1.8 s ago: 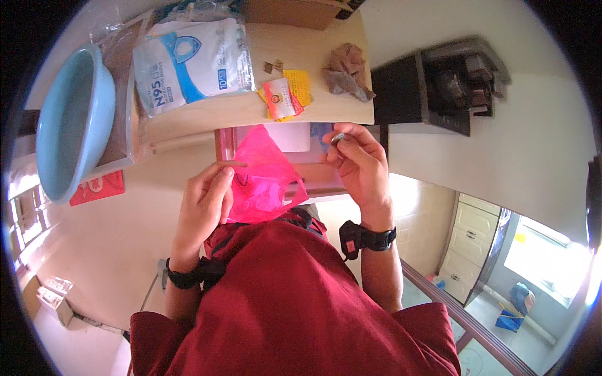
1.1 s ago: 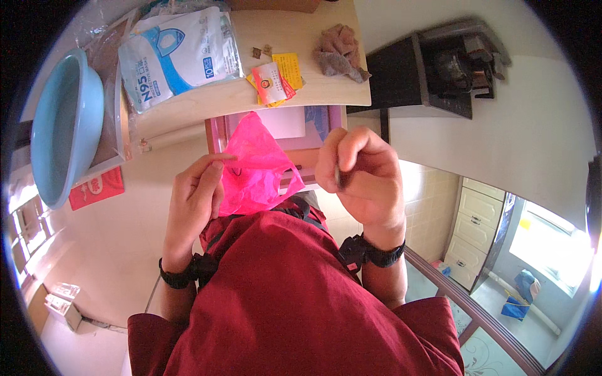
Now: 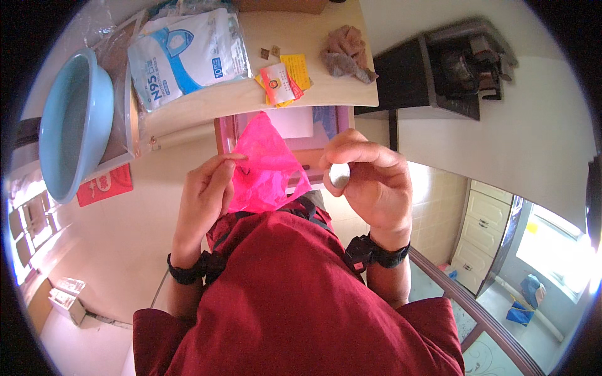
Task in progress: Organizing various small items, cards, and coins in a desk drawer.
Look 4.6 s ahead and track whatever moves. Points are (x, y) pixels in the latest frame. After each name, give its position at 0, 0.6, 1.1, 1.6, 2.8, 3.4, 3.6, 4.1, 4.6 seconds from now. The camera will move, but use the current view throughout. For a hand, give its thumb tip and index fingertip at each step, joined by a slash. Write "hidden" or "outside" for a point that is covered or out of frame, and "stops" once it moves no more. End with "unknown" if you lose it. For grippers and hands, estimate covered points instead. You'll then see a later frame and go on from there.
silver coin: (340, 174) (352, 167) (370, 178) (352, 204) (337, 252) (345, 246) (342, 240) (341, 244) (340, 246)
right hand: (348, 188)/(334, 157) (359, 176)/(338, 149) (394, 182)/(383, 146) (366, 203)/(353, 178) (365, 249)/(340, 232) (375, 235)/(344, 227) (377, 228)/(344, 222) (367, 235)/(345, 228) (365, 236)/(345, 231)

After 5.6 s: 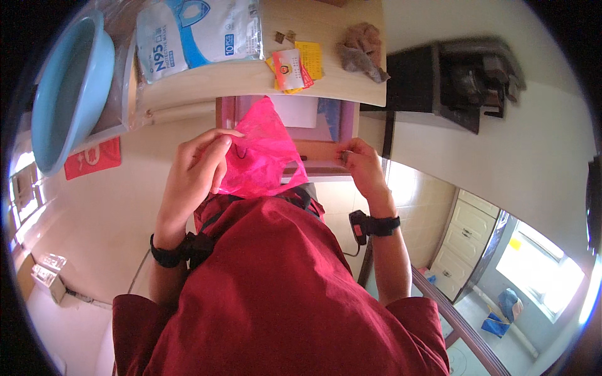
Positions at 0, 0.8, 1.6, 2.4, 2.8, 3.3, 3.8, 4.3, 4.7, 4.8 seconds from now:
pink plastic bag: (262, 153) (233, 156) (235, 149) (238, 153) (240, 152) (247, 151) (273, 128) (319, 147) (352, 139) (341, 138)
silver coin: (345, 155) (282, 146) hidden hidden hidden hidden hidden hidden hidden hidden
left hand: (224, 137)/(240, 140) (177, 136)/(193, 151) (185, 136)/(203, 137) (191, 138)/(210, 136) (198, 137)/(214, 139) (206, 138)/(222, 137) (291, 172)/(304, 128) (252, 147)/(258, 125) (304, 163)/(311, 132) (303, 155)/(307, 126)
right hand: (341, 152)/(337, 146) (285, 146)/(287, 146) (282, 142)/(286, 131) (316, 153)/(322, 149) (324, 152)/(325, 152) (321, 152)/(323, 150) (305, 154)/(296, 140) (368, 160)/(364, 151) (381, 158)/(379, 139) (365, 164)/(362, 141)

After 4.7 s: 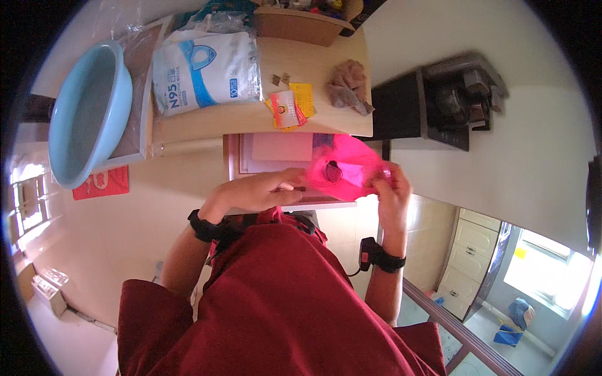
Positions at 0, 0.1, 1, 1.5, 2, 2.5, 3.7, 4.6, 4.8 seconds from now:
pink plastic bag: (344, 168) (334, 167) (232, 176) (248, 155) stops
black and gold VIP card: hidden hidden hidden hidden (313, 139) (273, 166) (297, 175) (286, 171) (286, 171)
stack of yellow and red cards: (289, 106) (289, 106) (283, 102) (284, 121) (295, 120) (247, 184) (238, 194) (224, 188) (218, 186)
left hand: (300, 191)/(306, 164) (299, 184)/(302, 159) (210, 198)/(210, 202) (140, 199)/(143, 190) (266, 183)/(268, 162) (234, 153)/(266, 149) (234, 169)/(252, 162) (233, 167)/(230, 152) (225, 168)/(219, 150)
right hand: (369, 183)/(366, 166) (354, 190)/(351, 169) (281, 122)/(298, 96) (286, 143)/(295, 116) (303, 142)/(302, 131) (265, 177)/(266, 180) (295, 176)/(311, 146) (304, 178)/(302, 156) (305, 181)/(301, 157)

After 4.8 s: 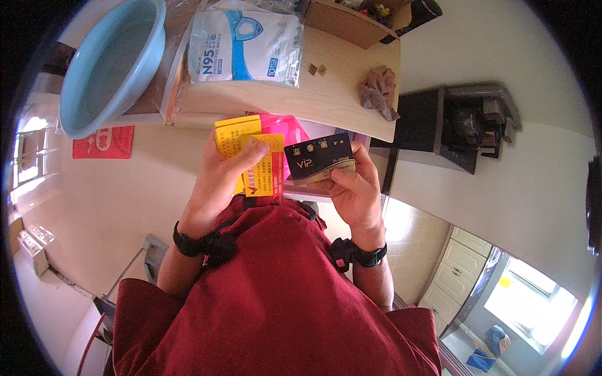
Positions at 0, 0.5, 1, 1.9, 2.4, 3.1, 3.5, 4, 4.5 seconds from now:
black and gold VIP card: (320, 157) (325, 171) (311, 165) (302, 170) (315, 173) (322, 176) (318, 176) (391, 157) (392, 156)
left hand: (261, 140)/(256, 122) (250, 143)/(246, 116) (249, 142)/(243, 116) (261, 155)/(252, 120) (273, 157)/(263, 120) (280, 155)/(272, 123) (259, 144)/(261, 118) (249, 144)/(248, 126) (247, 145)/(246, 125)
right hand: (337, 170)/(337, 147) (321, 180)/(327, 144) (328, 174)/(325, 154) (336, 164)/(323, 162) (344, 166)/(327, 167) (349, 166)/(331, 167) (340, 163)/(323, 162) (352, 153)/(348, 157) (352, 154)/(345, 161)

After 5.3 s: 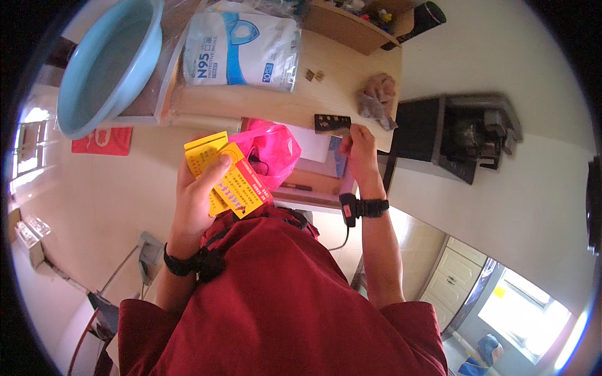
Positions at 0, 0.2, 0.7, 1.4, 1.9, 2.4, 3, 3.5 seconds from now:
pink plastic bag: (271, 152) (271, 152) (271, 152) (271, 152) (283, 139) (288, 145) stops
black and gold VIP card: (332, 125) (322, 89) (322, 89) (322, 89) (324, 91) (333, 121) (328, 170) (333, 189)
stack of yellow and red cards: (228, 176) (230, 173) (252, 155) (273, 174) (225, 171) (226, 172) (255, 185) (272, 204)
left hand: (224, 156)/(220, 135) (228, 154)/(225, 134) (260, 150)/(248, 121) (278, 181)/(268, 132) (218, 173)/(228, 130) (222, 170)/(232, 119) (290, 159)/(295, 174) (303, 172)/(308, 194)
right hand: (351, 120)/(343, 123) (338, 120)/(337, 116) (295, 167)/(289, 166) (305, 176)/(299, 153) (318, 107)/(319, 92) (334, 146)/(332, 126) (332, 178)/(340, 159) (352, 207)/(325, 169)

